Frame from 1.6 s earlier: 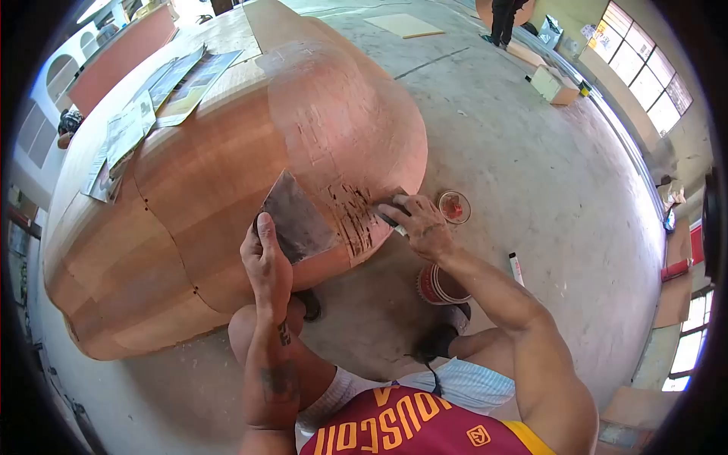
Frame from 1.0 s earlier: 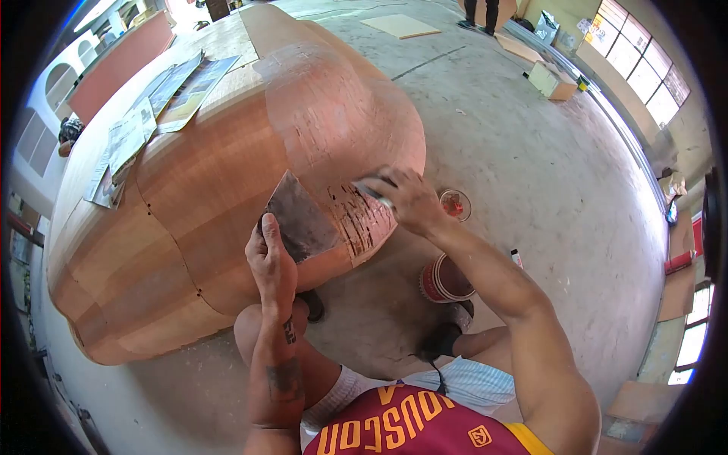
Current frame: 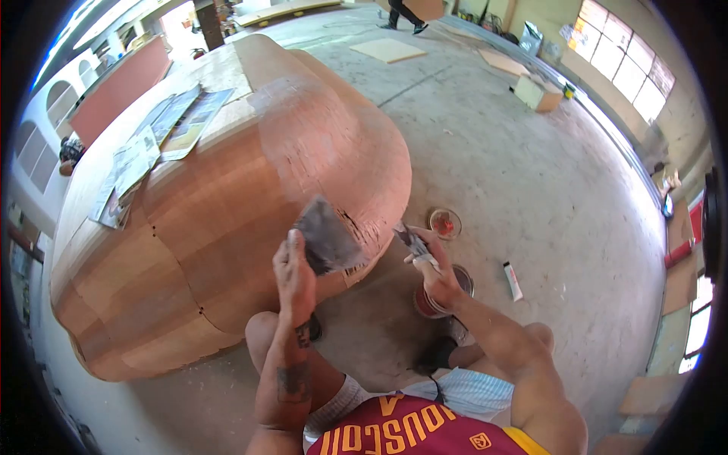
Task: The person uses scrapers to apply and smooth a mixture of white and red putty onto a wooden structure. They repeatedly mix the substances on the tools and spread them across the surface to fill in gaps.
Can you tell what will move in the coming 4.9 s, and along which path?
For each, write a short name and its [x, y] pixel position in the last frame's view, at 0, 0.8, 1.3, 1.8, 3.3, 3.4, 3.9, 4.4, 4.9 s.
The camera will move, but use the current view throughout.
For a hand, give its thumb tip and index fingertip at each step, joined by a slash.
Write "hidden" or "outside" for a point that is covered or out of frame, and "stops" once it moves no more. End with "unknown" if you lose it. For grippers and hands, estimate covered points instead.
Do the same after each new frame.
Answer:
wide metal scraper with dark handle: [326, 239] [336, 252] [372, 288] [326, 264] [292, 258] [288, 255] [338, 286] [267, 255] [256, 251]
small metal scraper with white grip: [414, 243] [418, 268] [403, 297] [385, 228] [348, 289] [353, 264] [375, 286] [324, 223] [321, 224]
left hand: [294, 233]/[312, 231] [302, 254]/[319, 249] [365, 303]/[364, 296] [311, 258]/[309, 265] [256, 255]/[277, 247] [254, 255]/[276, 249] [337, 299]/[339, 290] [247, 254]/[259, 261] [233, 250]/[249, 255]
right hand: [418, 262]/[410, 235] [418, 290]/[416, 261] [410, 304]/[404, 295] [390, 250]/[389, 222] [354, 285]/[335, 263] [367, 279]/[357, 258] [386, 290]/[377, 273] [341, 234]/[321, 215] [335, 226]/[319, 213]

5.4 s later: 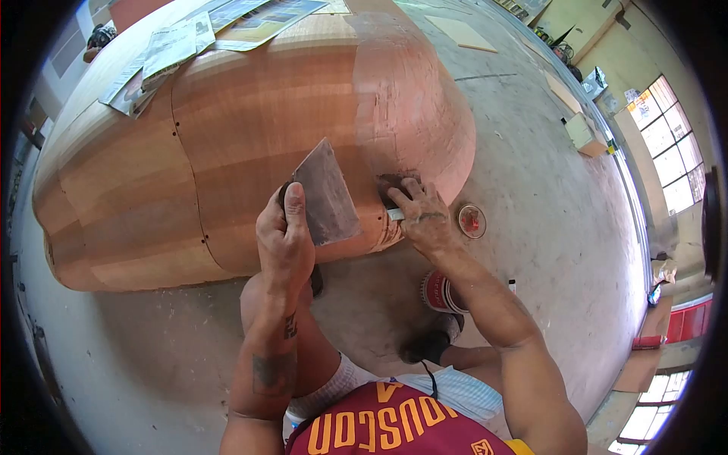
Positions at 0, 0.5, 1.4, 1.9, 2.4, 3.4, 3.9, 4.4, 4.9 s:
wide metal scraper with dark handle: [324, 198] [341, 214] [429, 242] [454, 257] [456, 274] [466, 324] [425, 238] [431, 247] [436, 270]
small metal scraper with white grip: [396, 192] [436, 236] [485, 278] [479, 310] [464, 307] [477, 263] [464, 302] [446, 305] [455, 290]
left hand: [294, 185]/[308, 199] [311, 201]/[326, 213] [404, 227]/[417, 216] [433, 230]/[446, 237] [447, 248]/[432, 266] [464, 296]/[460, 300] [390, 223]/[405, 234] [403, 245]/[396, 260] [420, 285]/[424, 274]
right hand: [406, 209]/[394, 191] [439, 257]/[438, 228] [492, 286]/[494, 260] [464, 308]/[459, 309] [452, 298]/[442, 295] [466, 272]/[449, 269] [486, 300]/[497, 275] [460, 309]/[458, 297] [468, 291]/[464, 277]

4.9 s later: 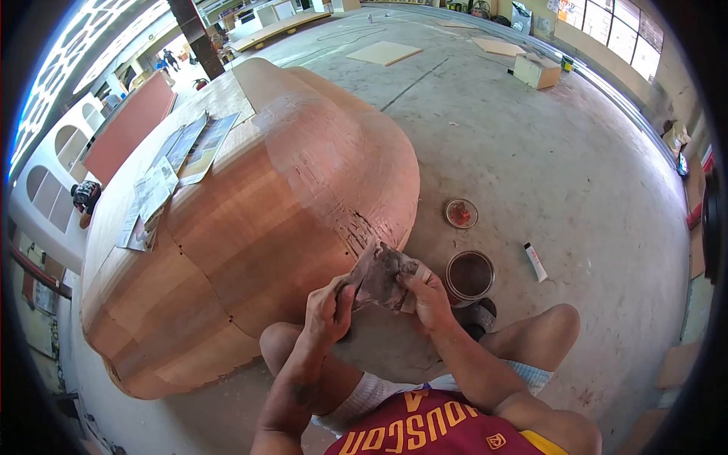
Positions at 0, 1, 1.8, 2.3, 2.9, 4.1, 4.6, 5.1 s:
wide metal scraper with dark handle: [362, 271] [300, 263] [319, 259] [370, 233] [361, 236] [367, 231] [390, 262] [443, 257]
small metal scraper with white grip: [390, 280] [373, 277] [450, 240] [471, 259] [465, 269] [469, 277] [484, 264] [515, 228]
left hand: [351, 286]/[354, 277] [277, 264]/[285, 276] [292, 257]/[304, 267] [351, 229]/[350, 247] [341, 232]/[343, 247] [349, 227]/[349, 243] [372, 245]/[369, 264] [434, 246]/[433, 249]
right hand: [402, 276]/[394, 266] [370, 280]/[370, 267] [457, 247]/[446, 237] [478, 267]/[473, 261] [466, 274]/[467, 273] [471, 278]/[472, 275] [493, 260]/[486, 257] [528, 221]/[516, 218]

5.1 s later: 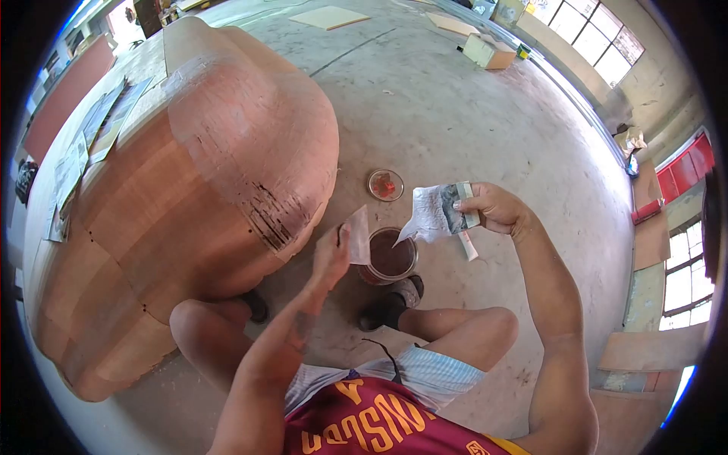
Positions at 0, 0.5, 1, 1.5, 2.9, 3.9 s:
wide metal scraper with dark handle: [357, 237] [395, 234] [389, 240] [386, 241] [371, 246] [384, 248]
small metal scraper with white grip: [441, 210] [437, 209] [442, 238] [438, 256] [423, 251] [439, 260]
left hand: [346, 225]/[346, 227] [367, 221]/[387, 220] [351, 230]/[375, 227] [344, 234]/[368, 229] [332, 241]/[353, 230] [345, 236]/[366, 233]
right hand: [458, 204]/[444, 198] [455, 215]/[444, 203] [449, 253]/[446, 231] [434, 270]/[436, 242] [440, 275]/[421, 256] [435, 285]/[443, 259]

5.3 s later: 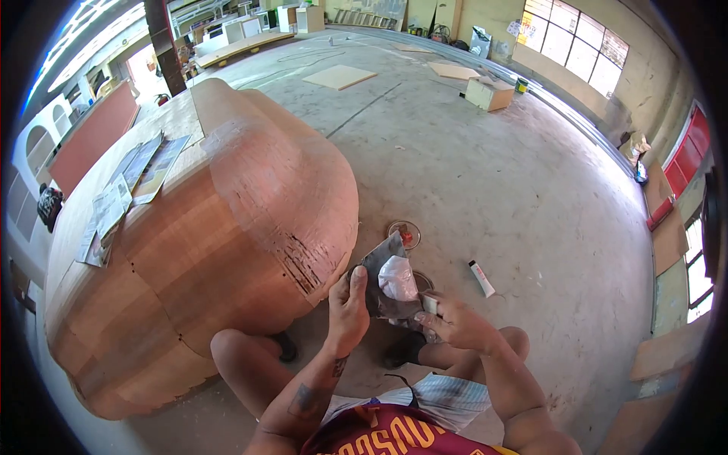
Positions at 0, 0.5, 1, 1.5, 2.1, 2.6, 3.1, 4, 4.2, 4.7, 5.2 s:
wide metal scraper with dark handle: [387, 276] [367, 271] [360, 269] [365, 269] [381, 306] [364, 281] [329, 264] hidden hidden hidden [217, 250]
small metal scraper with white grip: [414, 312] [420, 317] [419, 308] [404, 304] [418, 257] [391, 288] [419, 282] [405, 228] stops
left hand: [357, 269]/[376, 273] [338, 271]/[352, 279] [328, 275]/[341, 293] [347, 278]/[354, 299] [353, 305]/[362, 307] [333, 279]/[352, 267] [293, 258]/[308, 248] [223, 248]/[217, 239] [223, 244]/[227, 235] [226, 241]/[228, 232] [216, 252]/[219, 242]
right hand: [419, 316]/[416, 308] [429, 329]/[422, 305] [434, 307]/[427, 301] [417, 303]/[412, 294] [436, 266]/[427, 252] [397, 301]/[387, 274] [431, 287]/[431, 276] [409, 230]/[405, 228] stops

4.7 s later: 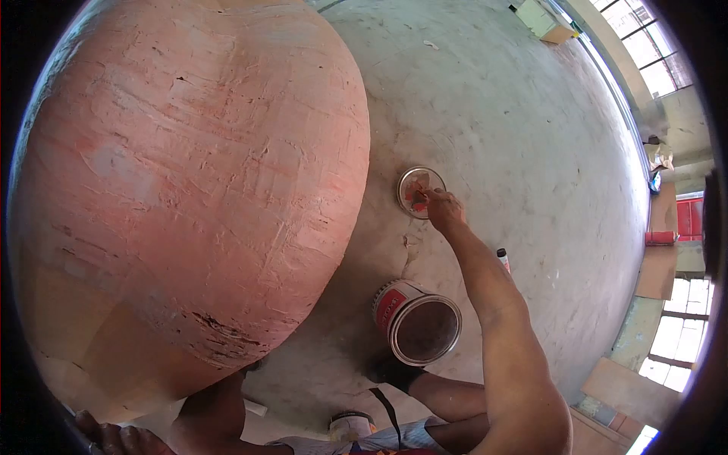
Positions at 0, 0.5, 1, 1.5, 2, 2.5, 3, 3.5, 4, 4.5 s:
wide metal scraper with dark handle: hidden [104, 435] outside hidden hidden hidden outside outside outside outside
small metal scraper with white grip: [423, 195] [427, 198] [543, 446] hidden outside outside hidden outside outside outside
left hand: [109, 450]/[95, 419] [107, 442]/[92, 404] outside unknown
right hand: [432, 200]/[426, 192] [436, 208]/[428, 197] [546, 450]/[547, 440] unknown

